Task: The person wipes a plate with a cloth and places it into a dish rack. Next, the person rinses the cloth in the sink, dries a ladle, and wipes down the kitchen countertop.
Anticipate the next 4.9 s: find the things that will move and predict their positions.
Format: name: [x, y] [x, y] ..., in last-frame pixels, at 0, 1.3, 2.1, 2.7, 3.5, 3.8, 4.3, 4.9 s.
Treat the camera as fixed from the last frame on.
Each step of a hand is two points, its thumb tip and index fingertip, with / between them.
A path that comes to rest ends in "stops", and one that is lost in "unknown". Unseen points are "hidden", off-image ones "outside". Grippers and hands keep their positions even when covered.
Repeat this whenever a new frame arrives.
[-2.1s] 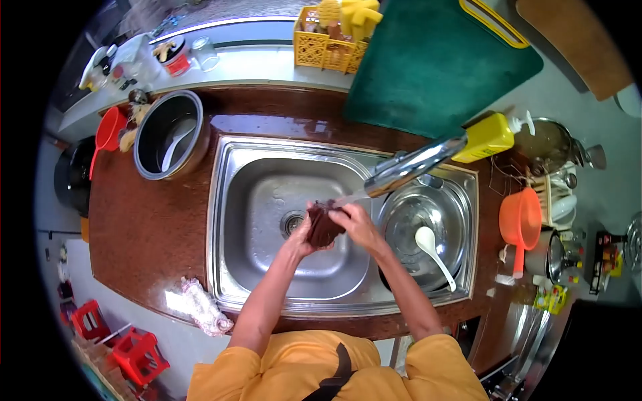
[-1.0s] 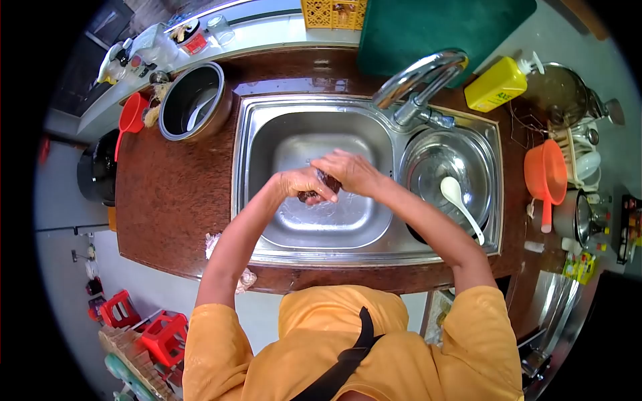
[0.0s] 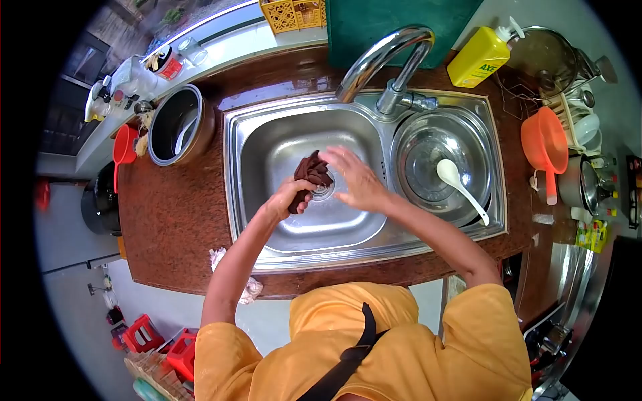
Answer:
dark brown cloth: [310, 178] [322, 183] [289, 182] [305, 212] [297, 268] [268, 287] [255, 268] [271, 308]
left hand: [314, 185]/[315, 189] [317, 178]/[313, 174] [306, 197]/[293, 187] [284, 202]/[298, 189] [298, 220]/[314, 233] [268, 223]/[260, 220] [262, 238]/[273, 230] [253, 299]/[252, 290]
right hand: [333, 188]/[321, 158] [322, 189]/[325, 188] [330, 173]/[317, 155] [331, 172]/[323, 174] [314, 215]/[317, 224] [281, 237]/[264, 225] [266, 254]/[261, 237] [305, 245]/[300, 230]

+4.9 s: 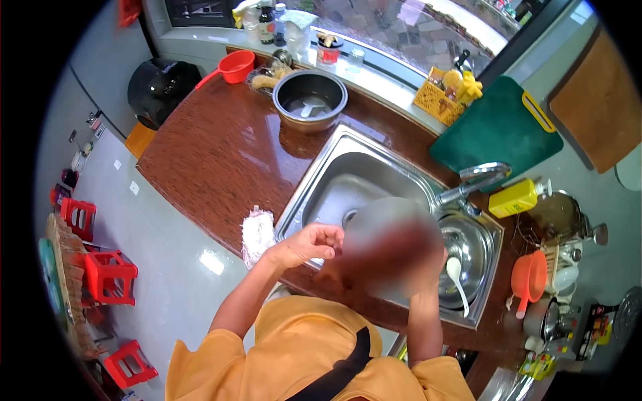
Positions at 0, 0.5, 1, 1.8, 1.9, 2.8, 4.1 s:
dark brown cloth: [381, 261] [374, 228] [296, 221] [142, 176] [155, 181] [161, 161] [161, 161]
white and pink dishcloth: [258, 236] [258, 236] [258, 236] [258, 236] [258, 236] [252, 189] [288, 159]
left hand: [339, 256]/[340, 250] [335, 221]/[336, 211] [282, 210]/[285, 198] [135, 142]/[133, 144] [161, 137]/[152, 135] [200, 244]/[200, 241] [274, 113]/[274, 113]
right hand: [407, 239]/[408, 228] [418, 215]/[409, 209] [285, 272]/[264, 245] [318, 259]/[316, 253] [313, 264]/[312, 258] [249, 208]/[243, 189] [282, 173]/[279, 150]

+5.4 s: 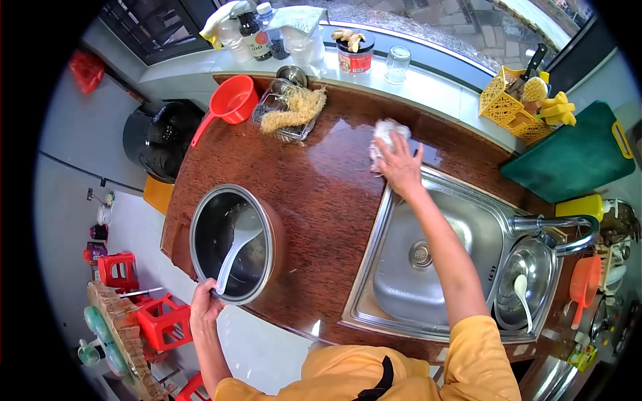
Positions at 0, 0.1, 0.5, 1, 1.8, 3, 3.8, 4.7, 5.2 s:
white and pink dishcloth: [389, 144] [411, 149] [382, 259] [386, 242] [393, 212] [393, 237] [290, 172] [315, 132] [420, 154]
rice cooker inner pot: [237, 244] [239, 244] [279, 258] [353, 284] [256, 265] [256, 255] stops
white rice paddle: [238, 246] [239, 247] [280, 259] [354, 288] [257, 271] [253, 262] stops
left hand: [215, 283]/[220, 280] [217, 283]/[222, 279] [246, 294]/[253, 286] [313, 318]/[319, 307] [235, 296]/[241, 287] [282, 132]/[283, 134] [279, 125]/[278, 124] [277, 126]/[277, 119] [276, 127]/[278, 125]
right hand: [382, 160]/[379, 139] [403, 163]/[400, 142] [412, 247]/[390, 244] [405, 265]/[388, 261] [426, 207]/[400, 196] [425, 226]/[397, 219] [289, 179]/[283, 167] [313, 137]/[313, 122] [421, 162]/[422, 143]

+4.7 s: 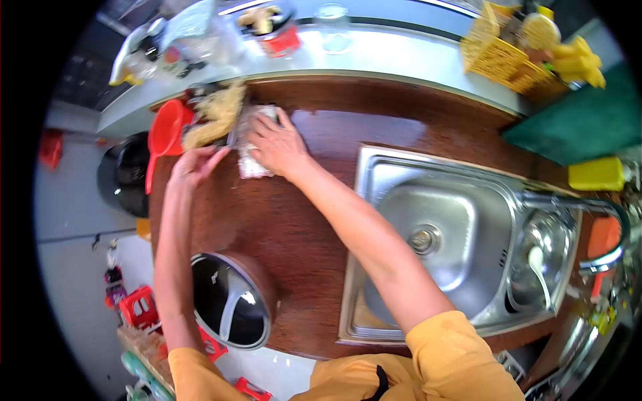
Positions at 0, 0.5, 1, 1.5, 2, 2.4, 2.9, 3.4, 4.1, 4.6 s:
white and pink dishcloth: [257, 141] [395, 138] [495, 166] [524, 184] [523, 229] [563, 243] [554, 197] [580, 217] [568, 318] [505, 344]
left hand: [212, 149]/[213, 139] [216, 147]/[219, 142] [174, 189]/[183, 181] [171, 330]/[173, 305] [281, 379]/[277, 355] [443, 343]/[443, 327] [484, 322]/[480, 310] [494, 316]/[489, 304] [478, 322]/[476, 309] [422, 340]/[425, 328]
right hand: [252, 151]/[249, 132] [394, 150]/[390, 124] [496, 176]/[499, 159] [513, 195]/[519, 187] [516, 243]/[518, 233] [568, 245]/[574, 232] [551, 209]/[554, 197] [580, 224]/[580, 215] [571, 324]/[577, 314] [501, 351]/[506, 341]

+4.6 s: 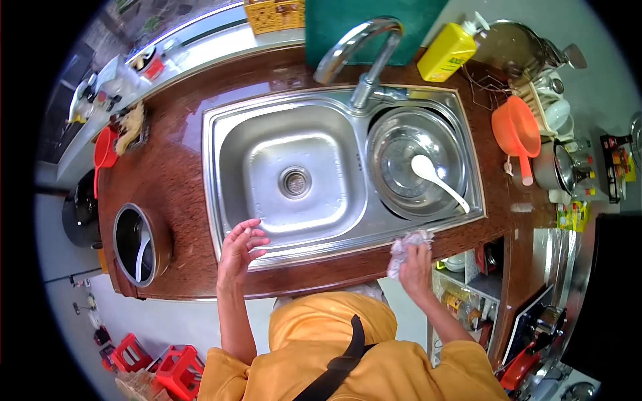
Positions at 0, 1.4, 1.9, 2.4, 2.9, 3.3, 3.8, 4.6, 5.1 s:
white and pink dishcloth: [409, 251] [360, 129] [363, 122] [363, 126] [312, 119] [236, 117] [205, 164] [221, 245] [303, 241]
left hand: [249, 228]/[256, 221] [245, 211]/[250, 208] [239, 217]/[244, 214] [249, 214]/[254, 211] [239, 222]/[246, 219] [212, 219]/[219, 215] [184, 249]/[188, 242] [194, 297]/[195, 286] [215, 276]/[217, 266]
right hand: [409, 261]/[408, 247] [364, 120]/[369, 99] [377, 114]/[380, 108] [375, 123]/[376, 113] [333, 112]/[327, 93] [235, 133]/[223, 117] [212, 173]/[195, 169] [235, 262]/[220, 269] [310, 251]/[295, 252]

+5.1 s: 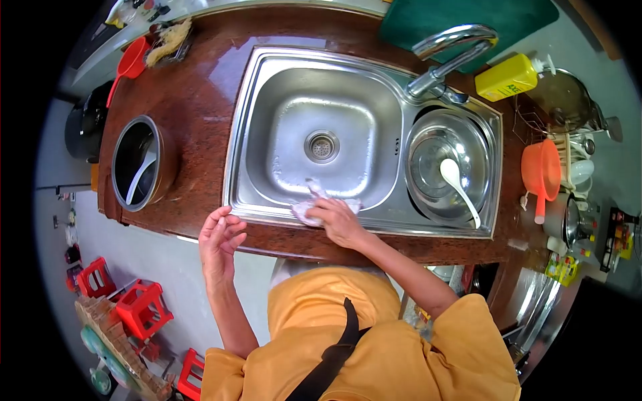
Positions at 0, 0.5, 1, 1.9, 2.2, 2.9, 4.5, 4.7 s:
white and pink dishcloth: [323, 207] [359, 182] [356, 121] [346, 115] [352, 123] [342, 125] [339, 136] [347, 128]
left hand: [222, 218]/[226, 207] [356, 203]/[352, 144] [376, 112]/[369, 113] [345, 103]/[341, 101] [343, 99]/[347, 102] [337, 100]/[352, 108] [335, 116]/[345, 114] [332, 115]/[349, 123]
right hand: [328, 219]/[311, 215] [369, 184]/[356, 170] [466, 100]/[466, 93] [353, 115]/[355, 110] [356, 114]/[350, 101] [325, 139]/[328, 132] [339, 110]/[345, 116] [350, 103]/[353, 108]

